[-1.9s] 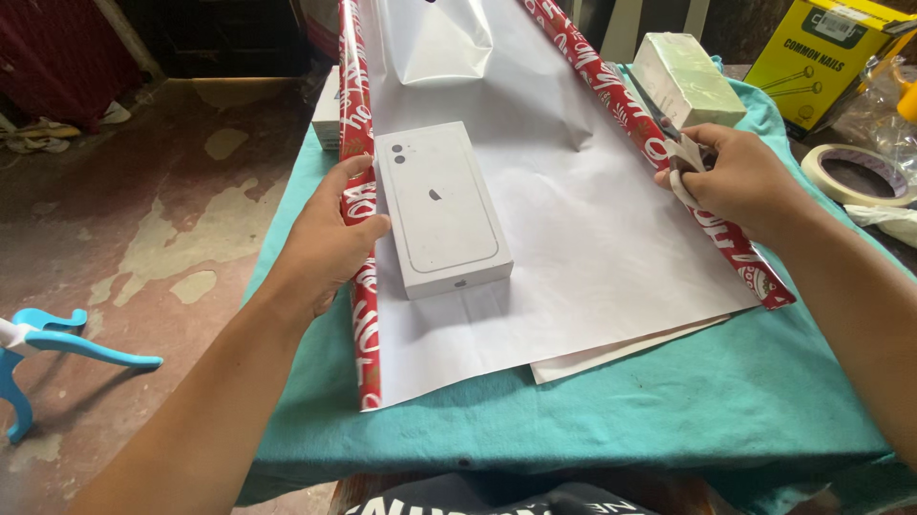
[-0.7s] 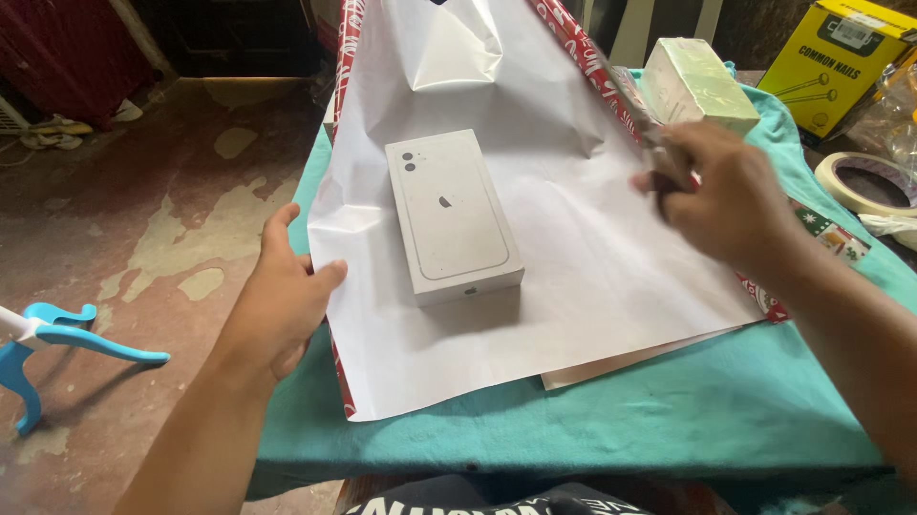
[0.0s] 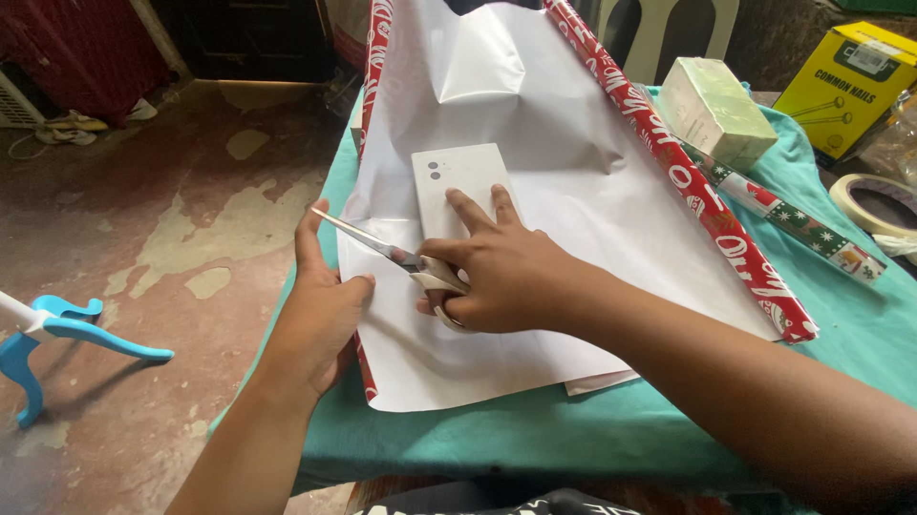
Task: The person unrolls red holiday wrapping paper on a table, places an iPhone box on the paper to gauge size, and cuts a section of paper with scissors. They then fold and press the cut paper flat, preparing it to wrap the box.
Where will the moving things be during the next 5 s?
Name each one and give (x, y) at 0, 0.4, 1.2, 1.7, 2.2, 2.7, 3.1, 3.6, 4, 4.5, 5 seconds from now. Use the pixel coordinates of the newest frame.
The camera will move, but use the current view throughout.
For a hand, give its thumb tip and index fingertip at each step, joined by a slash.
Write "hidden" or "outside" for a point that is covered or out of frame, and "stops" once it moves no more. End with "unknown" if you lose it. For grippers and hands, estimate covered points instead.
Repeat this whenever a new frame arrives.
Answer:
red holiday wrapping paper: (537, 193) (480, 209) (414, 174) (431, 172) (432, 178) (426, 182) (421, 167) (447, 148) (460, 147) (439, 146) (441, 154)
white iPhone box: (467, 207) (545, 166) (734, 234) (763, 239) (751, 248) (746, 290) stops
white-handled scissors: (413, 263) (504, 216) (727, 301) (763, 307) (760, 310) (703, 214) (609, 187) (622, 134) (642, 137) (676, 183) (637, 316)
left hand: (371, 281)/(317, 209) (341, 257)/(353, 201) (240, 232)/(245, 183) (259, 228)/(263, 175) (261, 232)/(268, 179) (256, 237)/(262, 191) (251, 218)/(262, 172) (492, 269)/(524, 295) (450, 245)/(460, 248) (449, 235)/(459, 245) (493, 232)/(517, 242)
right hand: (433, 312)/(414, 262) (533, 284)/(509, 230) (731, 343)/(712, 303) (779, 352)/(755, 318) (773, 363)/(748, 325) (668, 240)/(664, 220) (603, 218)/(589, 206) (614, 170)/(597, 155) (631, 186)/(615, 164) (641, 217)/(632, 207) (702, 298)/(601, 368)

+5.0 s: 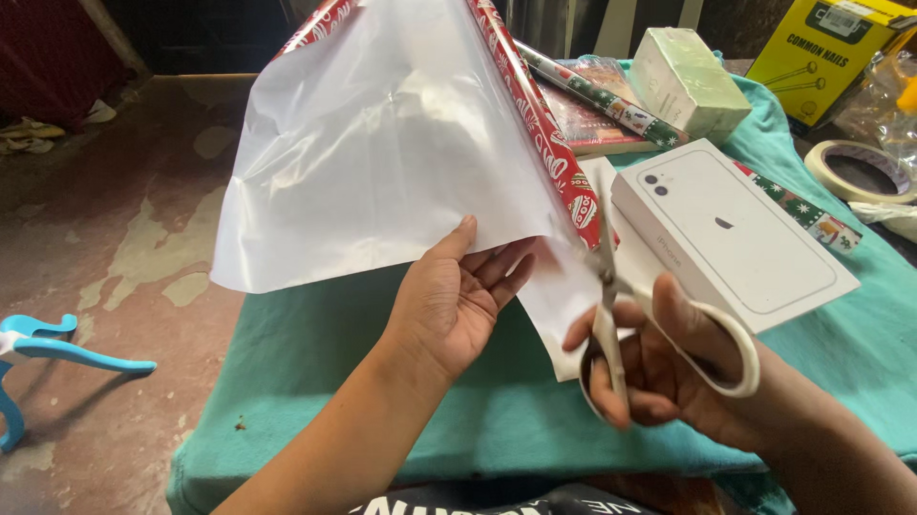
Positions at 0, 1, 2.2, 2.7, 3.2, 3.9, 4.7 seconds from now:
red holiday wrapping paper: (401, 143) (410, 156) (403, 164) (436, 181) (436, 181) (430, 190) (378, 215)
white iPhone box: (728, 236) (728, 236) (728, 236) (728, 236) (728, 236) (728, 236) (811, 207)
white-handled scissors: (613, 300) (564, 304) (784, 351) (692, 239) (697, 312) (664, 295) (664, 295)
left hand: (466, 221)/(492, 230) (467, 238)/(503, 243) (440, 269)/(467, 265) (538, 315)/(610, 359) (332, 224)/(311, 200) (268, 247)/(270, 205) (196, 260)/(199, 215)
right hand: (676, 279)/(580, 354) (568, 287)/(533, 354) (800, 410)/(760, 347) (685, 291)/(701, 252) (684, 341)/(696, 288) (682, 288)/(687, 246) (708, 248)/(721, 209)

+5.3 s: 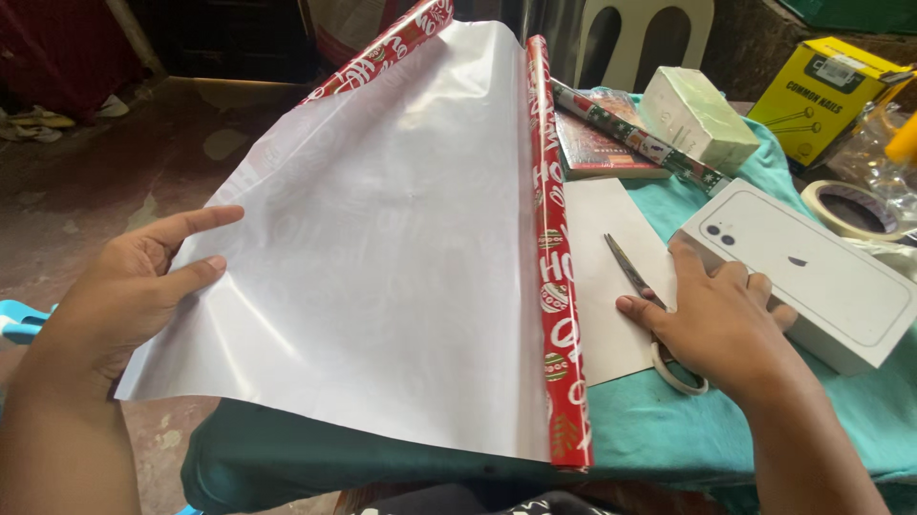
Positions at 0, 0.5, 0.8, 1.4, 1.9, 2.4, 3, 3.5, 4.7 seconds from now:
red holiday wrapping paper: (380, 243) (390, 243) (387, 246) (393, 253) (429, 272) (447, 315) (506, 211) (518, 196) (518, 196)
white-handled scissors: (652, 303) (756, 315) (788, 242) (831, 256) stops
cream sheet of paper: (613, 279) (613, 279) (613, 279) (638, 268) (681, 110) (561, 225) (469, 308) (472, 302) (487, 293)
pink and white product box: hidden hidden hidden hidden hidden (422, 43) (422, 43) (422, 43) outside
left hand: (227, 262)/(236, 220) (240, 267)/(250, 225) (238, 272)/(245, 228) (246, 284)/(240, 221) (307, 311)/(313, 231) (376, 335)/(375, 250) (395, 336)/(401, 259) (417, 107)/(423, 95) outside
right hand: (620, 302)/(680, 258) (747, 317)/(733, 279) (785, 245)/(769, 224) (666, 285)/(712, 233) (785, 175)/(763, 178) (647, 256)/(631, 254) (649, 325)/(563, 294) (566, 393)/(508, 315) (680, 121)/(664, 105)

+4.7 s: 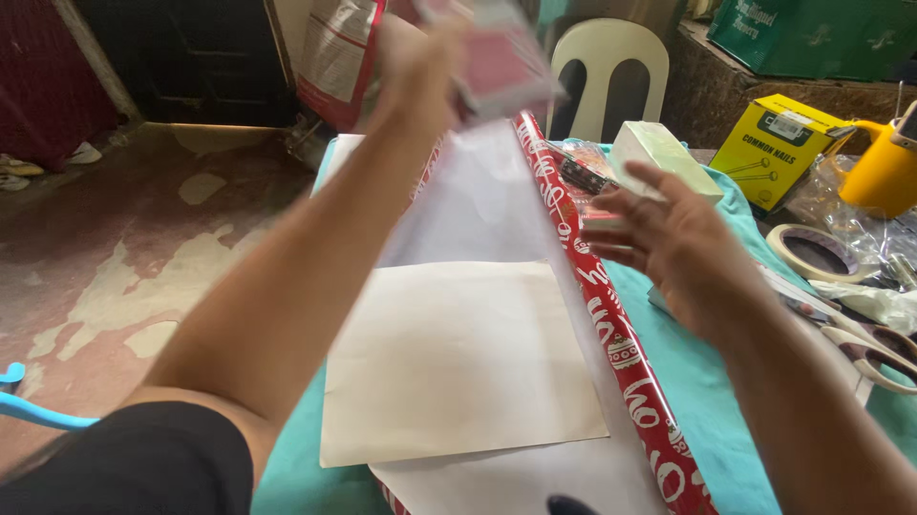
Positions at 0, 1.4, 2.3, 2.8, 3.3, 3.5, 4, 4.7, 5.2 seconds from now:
red holiday wrapping paper: (494, 250) (499, 263) (426, 253) (377, 246) (361, 262) (362, 269) (367, 289) (386, 308) (383, 304)
cream sheet of paper: (458, 360) (460, 372) (403, 400) (364, 375) (401, 371) (401, 364) (436, 363) (488, 335) (453, 391)
pink and white product box: (494, 60) (676, 166) stops
left hand: (454, 19)/(432, 27) (390, 274)/(400, 261) (268, 347)/(258, 325) (222, 353)/(201, 332) (276, 365)/(256, 351) (255, 370)/(255, 369) (273, 400)/(270, 377) (268, 412)/(237, 378) (265, 404)/(232, 368)
right hand: (624, 193)/(611, 176) (551, 439)/(517, 379) (574, 307)/(550, 267) (531, 268)/(503, 240) (423, 369)/(407, 305) (425, 366)/(411, 307) (462, 364)/(439, 305) (515, 325)/(503, 273) (483, 371)/(476, 287)

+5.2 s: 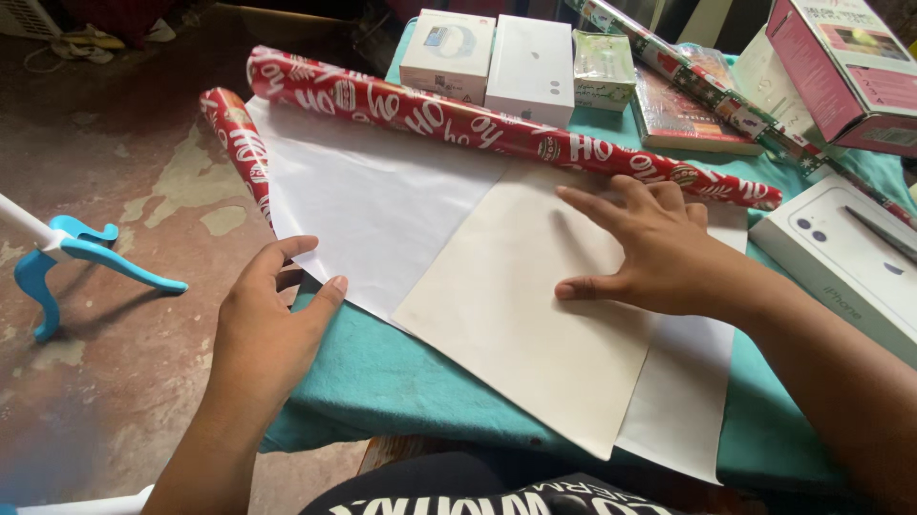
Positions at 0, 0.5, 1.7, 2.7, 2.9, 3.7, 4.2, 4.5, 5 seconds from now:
red holiday wrapping paper: (458, 207) (469, 243) (560, 177) (566, 180) (548, 173) (524, 179) (499, 195) (509, 174) (491, 168)
white-handled scissors: (888, 237) (888, 237) (888, 237) (888, 237) (888, 237) (904, 259) (617, 187) (669, 174) (706, 173)
cream sheet of paper: (537, 300) (586, 103) (770, 62) stops
left hand: (342, 283)/(311, 243) (299, 261)/(273, 205) (435, 191)/(432, 147) (422, 188)/(414, 119) (418, 185)/(412, 115) (435, 180)/(423, 108) (430, 193)/(421, 102) (382, 187)/(373, 94) (342, 180)/(330, 103)
right hand: (562, 291)/(564, 202) (712, 100)/(693, 98) (670, 224)/(691, 174) (720, 263)/(708, 222) (756, 289)/(751, 235) (854, 279)/(870, 260) (575, 232)/(613, 156) (643, 226)/(672, 147) (670, 209)/(686, 163)

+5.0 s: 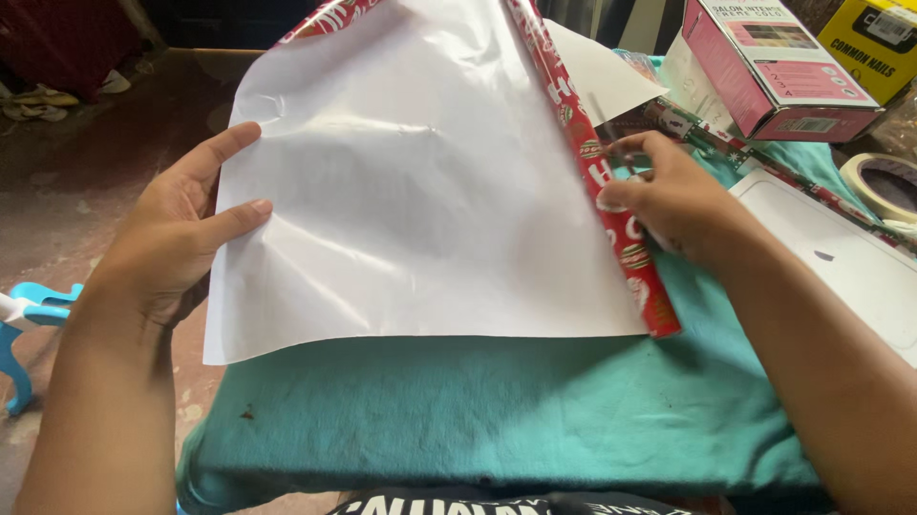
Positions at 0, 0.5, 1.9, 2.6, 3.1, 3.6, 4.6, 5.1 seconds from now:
red holiday wrapping paper: (423, 179) (427, 173) (465, 139) (457, 132) (462, 137) (475, 139) (476, 146) (484, 145)
white-handled scissors: (623, 160) (619, 159) (665, 147) (725, 265) (687, 302) (834, 381) (687, 318) (668, 292)
left hand: (272, 208)/(254, 135) (249, 227)/(232, 159) (506, 261)/(516, 263) (530, 260)/(560, 252) (535, 275)/(611, 248) (549, 259)/(634, 229) (545, 270)/(568, 261) (561, 279)/(581, 258)
right hand: (602, 197)/(616, 151) (609, 208)/(620, 131) (636, 172)/(628, 128) (693, 316)/(679, 230) (696, 333)/(701, 323) (903, 420)/(765, 396) (742, 296)/(647, 357) (728, 255)/(631, 336)

